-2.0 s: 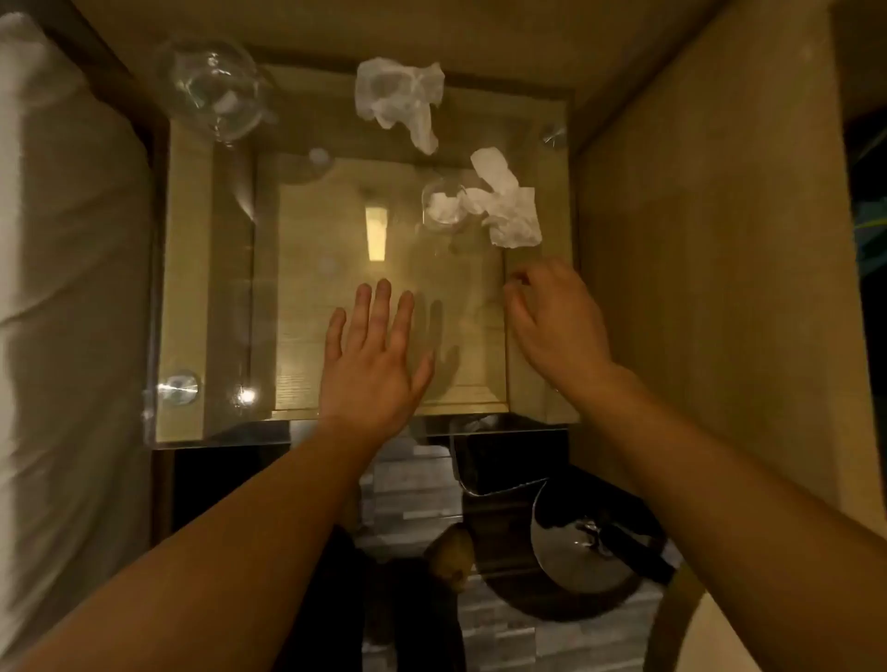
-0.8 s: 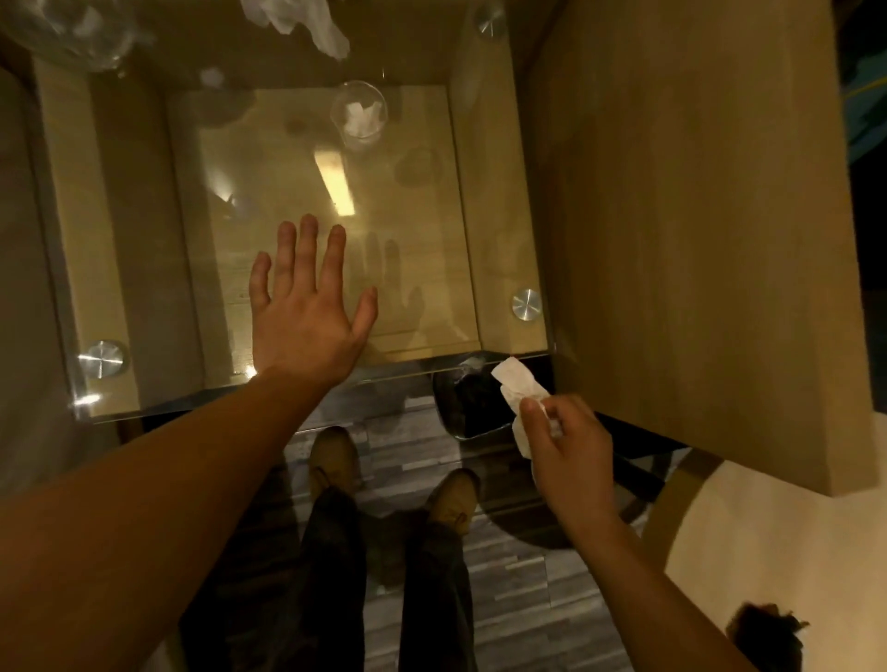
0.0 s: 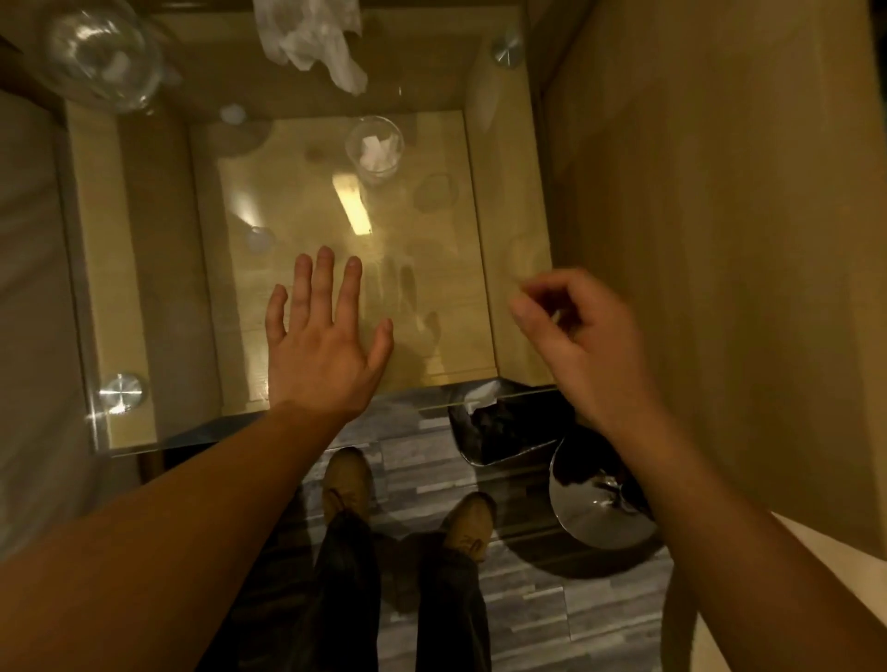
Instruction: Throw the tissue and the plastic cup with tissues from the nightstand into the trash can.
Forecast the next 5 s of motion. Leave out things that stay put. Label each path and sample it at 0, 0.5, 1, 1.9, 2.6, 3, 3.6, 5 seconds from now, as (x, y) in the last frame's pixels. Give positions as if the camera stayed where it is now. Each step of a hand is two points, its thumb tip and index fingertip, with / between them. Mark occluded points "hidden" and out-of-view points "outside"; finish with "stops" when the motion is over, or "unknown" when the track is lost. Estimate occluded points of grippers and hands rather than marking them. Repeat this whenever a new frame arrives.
clear plastic cup with tissues: (376, 148) (378, 149) (453, 196) hidden hidden hidden hidden hidden
large crumpled white tissue: (310, 33) (310, 33) (310, 33) (310, 33) (310, 33) (310, 33) (352, 43) hidden
left hand: (380, 317)/(343, 258) (382, 319)/(344, 260) (382, 318)/(344, 258) (382, 316)/(345, 260) (382, 316)/(345, 260) (353, 210)/(321, 163) (334, 46)/(328, 51) (440, 455)/(449, 460)
right hand: (513, 302)/(514, 290) (353, 175)/(380, 127) (429, 217)/(458, 178) (517, 437)/(526, 430) (463, 279)/(495, 224) stops

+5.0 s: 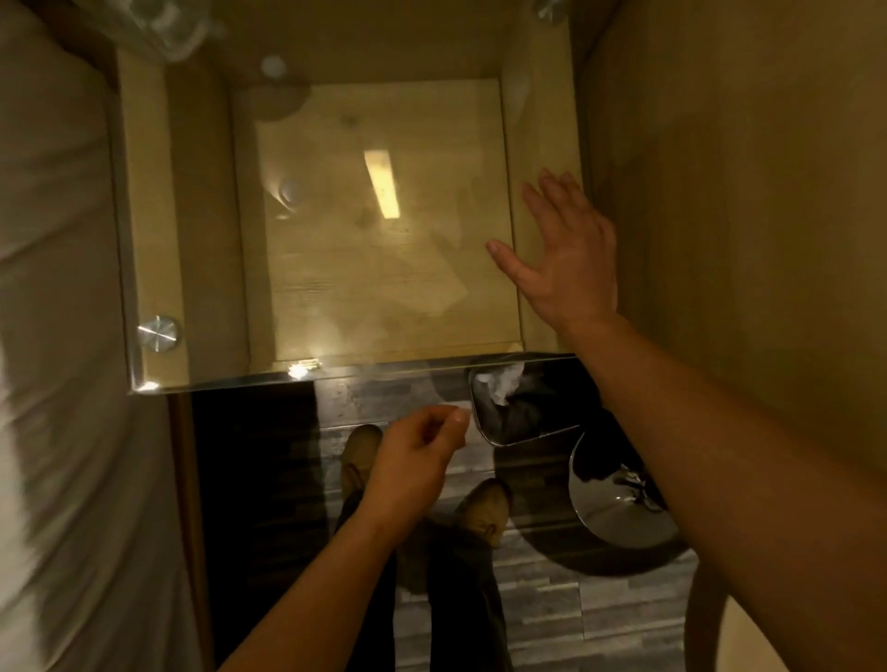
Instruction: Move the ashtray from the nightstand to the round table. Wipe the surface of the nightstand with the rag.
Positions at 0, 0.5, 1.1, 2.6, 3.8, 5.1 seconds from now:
round glass ashtray: (155, 22) (155, 22) (159, 2) (761, 403) outside outside
left hand: (461, 409)/(471, 415) (94, 126)/(119, 146) outside/(89, 35) (713, 425)/(683, 432) outside outside
right hand: (496, 237)/(530, 186) (411, 116)/(434, 106) outside/(201, 11) outside outside outside

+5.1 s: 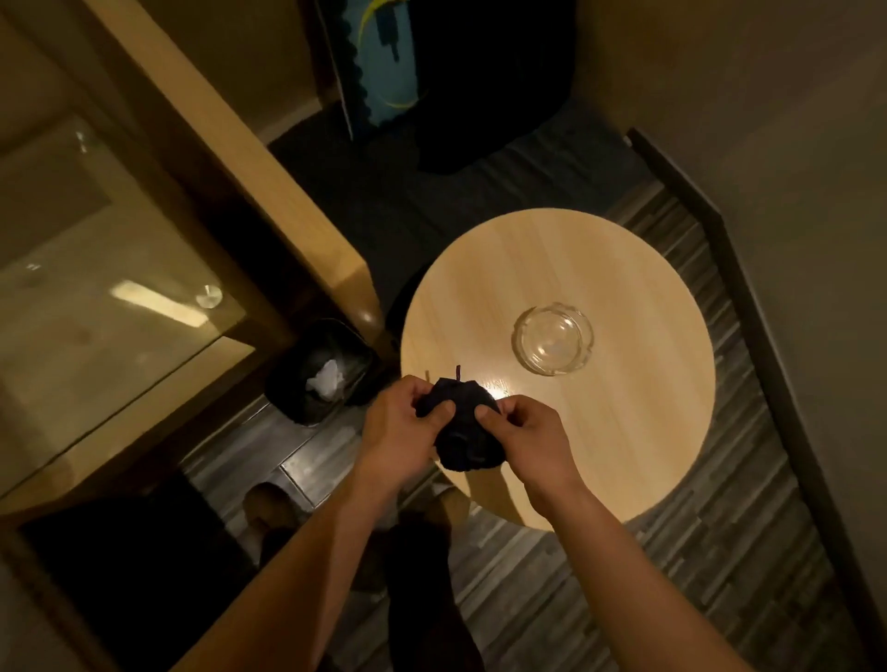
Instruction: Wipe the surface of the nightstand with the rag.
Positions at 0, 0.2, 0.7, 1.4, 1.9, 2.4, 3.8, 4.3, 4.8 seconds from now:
dark cloth rag: (462, 424) (371, 410) (41, 404) outside outside outside outside outside outside
left hand: (452, 402)/(441, 398) (350, 389)/(343, 387) outside outside outside outside outside outside outside
right hand: (479, 410)/(490, 431) (383, 391)/(398, 409) (45, 378)/(67, 391) outside outside outside outside outside outside

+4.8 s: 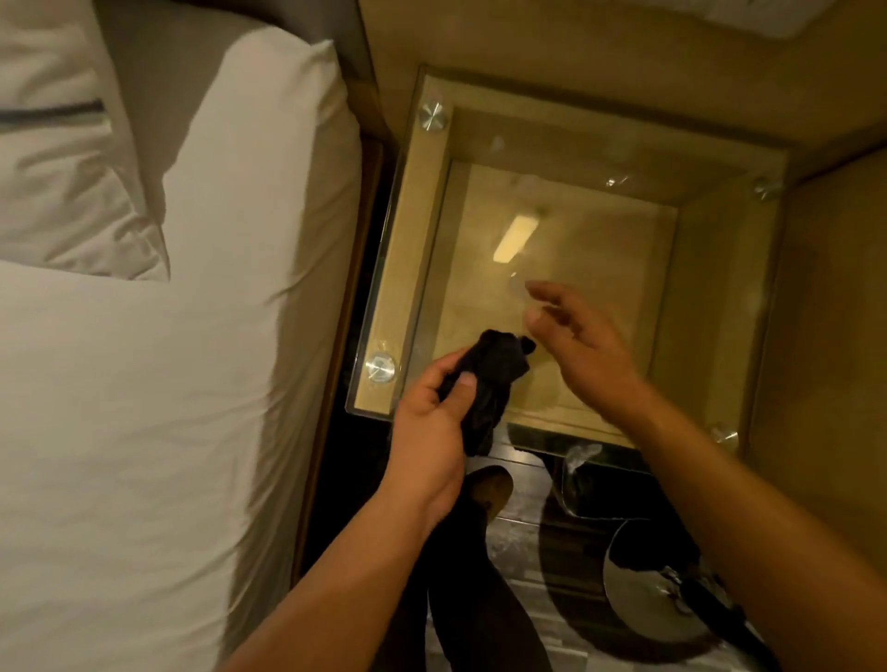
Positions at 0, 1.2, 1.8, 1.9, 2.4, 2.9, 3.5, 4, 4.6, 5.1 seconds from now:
dark cloth rag: (486, 382) (517, 103) (504, 160) (502, 178) (503, 272) (479, 354) (478, 437) (652, 303) (604, 138) (588, 220)
left hand: (471, 381)/(484, 354) (451, 276)/(438, 227) (452, 276)/(437, 224) (452, 276)/(437, 224) (452, 275)/(437, 221) (454, 276)/(437, 223) (466, 276)/(445, 221) (535, 288)/(522, 233) stops
right hand: (526, 308)/(522, 284) (517, 133)/(504, 104) (498, 184)/(485, 157) (498, 202)/(484, 176) (501, 295)/(487, 265) (474, 378)/(463, 346) (485, 461)/(453, 436) (658, 304)/(651, 269) (609, 152)/(597, 124) (597, 246)/(583, 216)

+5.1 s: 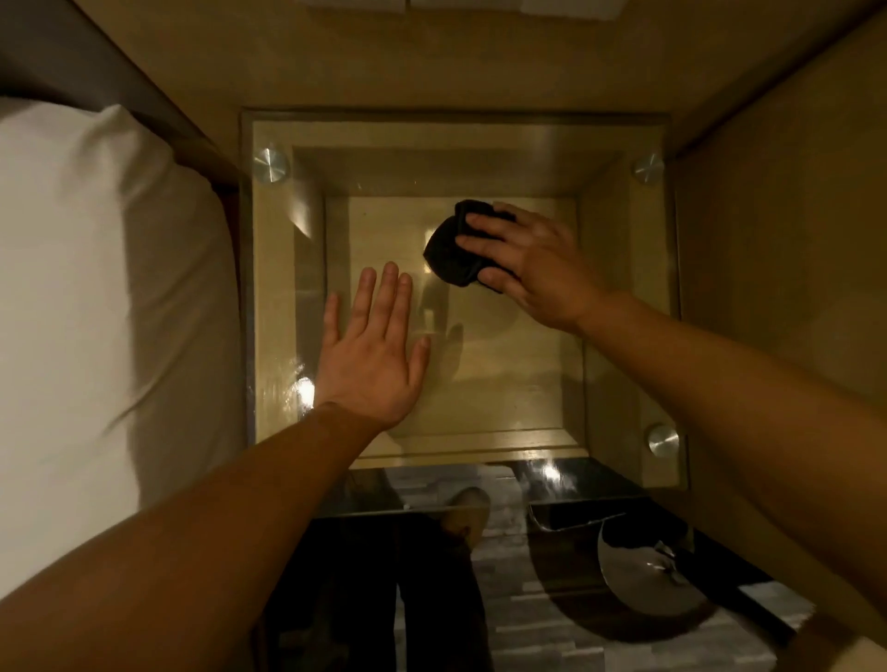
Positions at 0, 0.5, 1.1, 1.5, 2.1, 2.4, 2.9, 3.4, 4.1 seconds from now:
dark cloth rag: (467, 244) (485, 374) (499, 492) (591, 448) (571, 145) (561, 158) (562, 283) (574, 411) (653, 409)
left hand: (422, 332)/(398, 273) (422, 333)/(397, 275) (424, 330)/(399, 273) (513, 340)/(496, 283) stops
right hand: (482, 271)/(463, 239) (499, 409)/(480, 366) (518, 528)/(491, 490) (609, 460)/(586, 428) (569, 159)/(562, 124) (564, 182)/(552, 149) (570, 313)/(555, 276) (581, 446)/(567, 404) (668, 421)/(650, 390)

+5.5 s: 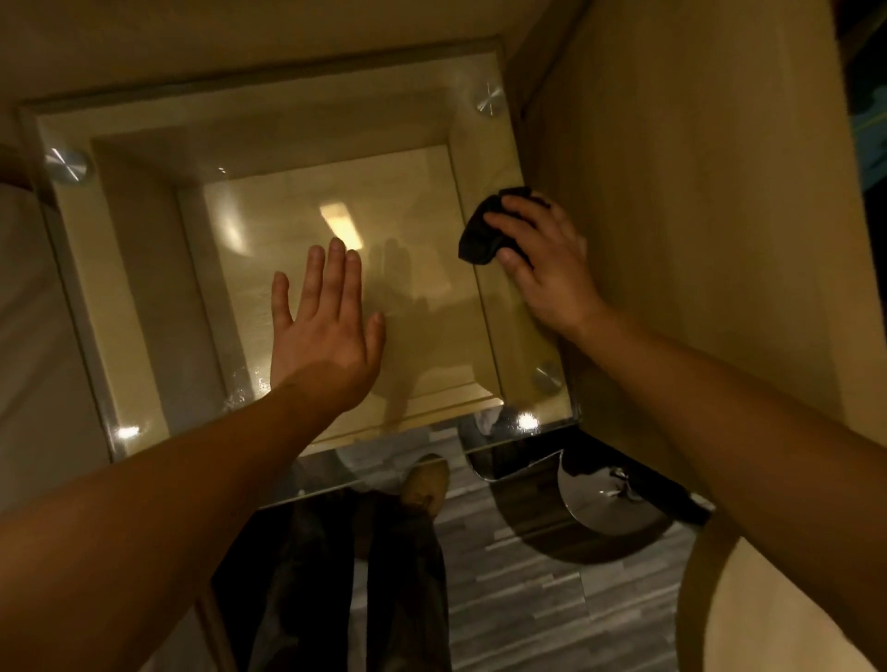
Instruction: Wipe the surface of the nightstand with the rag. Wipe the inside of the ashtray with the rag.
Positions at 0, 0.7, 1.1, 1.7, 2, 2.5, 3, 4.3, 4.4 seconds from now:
round glass ashtray: hidden (886, 613) (886, 613) (886, 613) (886, 613) (886, 613) (886, 613) outside outside
dark cloth rag: (499, 227) (534, 389) (543, 431) outside outside outside outside outside outside
left hand: (373, 309)/(343, 253) (374, 311)/(343, 254) (376, 313)/(343, 254) outside outside (833, 664)/(791, 631) outside outside outside
right hand: (504, 248)/(494, 216) (537, 413)/(524, 376) (556, 446)/(536, 415) outside/(818, 662) outside outside outside outside outside

